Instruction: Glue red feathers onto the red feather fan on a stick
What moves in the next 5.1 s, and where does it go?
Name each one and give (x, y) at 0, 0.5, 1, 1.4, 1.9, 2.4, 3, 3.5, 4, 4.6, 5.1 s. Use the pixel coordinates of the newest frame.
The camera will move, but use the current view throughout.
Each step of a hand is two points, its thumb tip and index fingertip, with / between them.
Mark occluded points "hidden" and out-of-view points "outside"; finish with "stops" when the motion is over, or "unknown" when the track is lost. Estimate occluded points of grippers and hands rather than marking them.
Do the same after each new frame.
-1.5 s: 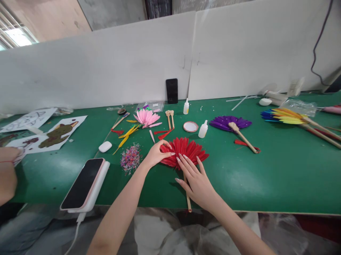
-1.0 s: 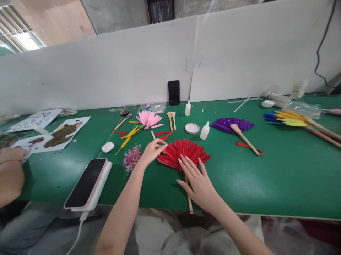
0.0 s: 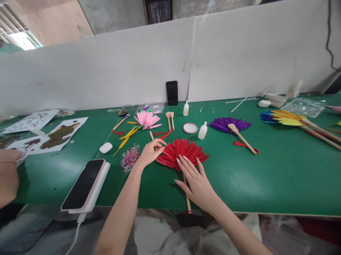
left hand: (165, 148)/(166, 145) (170, 148)/(168, 147) (170, 151)/(167, 148) (170, 151)/(165, 149) (169, 152)/(165, 148) (158, 142)/(156, 141) (167, 146)/(166, 142) (164, 149)/(166, 145) (166, 141)/(166, 135) (190, 141)/(187, 143) (190, 141)/(189, 144)

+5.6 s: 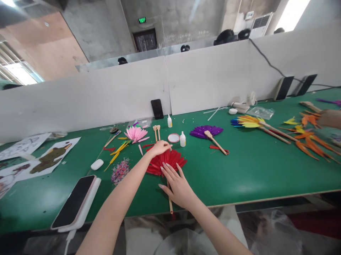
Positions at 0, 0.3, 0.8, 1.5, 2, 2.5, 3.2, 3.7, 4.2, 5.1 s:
left hand: (171, 146)/(170, 150) (154, 156)/(156, 154) (156, 204)/(156, 192) (176, 209)/(170, 213) (180, 213)/(178, 222) (178, 208)/(176, 216) (146, 158)/(148, 162) (148, 161)/(149, 166) (151, 160)/(151, 164) (148, 161)/(147, 167)
right hand: (162, 186)/(160, 168) (161, 187)/(160, 168) (162, 186)/(158, 170) (164, 185)/(159, 170) (152, 191)/(142, 181) (153, 189)/(142, 180) (153, 190)/(143, 181) stops

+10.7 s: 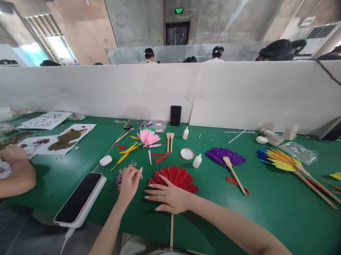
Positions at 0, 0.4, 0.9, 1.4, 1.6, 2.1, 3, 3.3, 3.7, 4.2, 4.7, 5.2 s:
red feather fan on a wooden stick: (173, 187) (173, 192) (174, 191) (172, 190) (170, 187) (175, 176) (171, 186) stops
left hand: (141, 171)/(140, 178) (152, 186)/(147, 195) (176, 211)/(174, 220) (166, 206)/(161, 210) (164, 205)/(162, 210) (174, 200)/(176, 208) (169, 207)/(161, 216) (163, 160)/(162, 167) (166, 158)/(164, 165) (166, 162)/(167, 165) stops
right hand: (158, 212)/(146, 199) (166, 199)/(159, 191) unknown

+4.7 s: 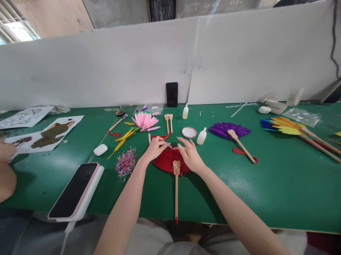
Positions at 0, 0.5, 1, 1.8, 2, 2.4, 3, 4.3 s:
left hand: (168, 144)/(170, 145) (168, 142)/(169, 146) (167, 142)/(167, 150) (170, 142)/(170, 147) (169, 142)/(169, 148) (175, 144)/(176, 146) (180, 150)/(182, 151) (181, 149)/(182, 149)
right hand: (179, 147)/(172, 149) (177, 150)/(172, 150) (178, 149)/(172, 149) (190, 139)/(183, 143) (193, 137)/(186, 144) (189, 139)/(187, 151) (192, 138)/(187, 148) (193, 141)/(191, 154)

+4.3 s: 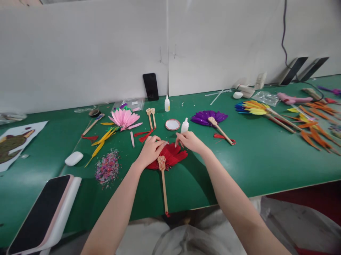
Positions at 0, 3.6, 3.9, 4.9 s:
left hand: (165, 144)/(167, 143) (155, 189)/(162, 184) (144, 157)/(141, 164) (128, 144)/(126, 137)
right hand: (176, 134)/(176, 147) (183, 146)/(189, 153) (194, 142)/(194, 149) unknown

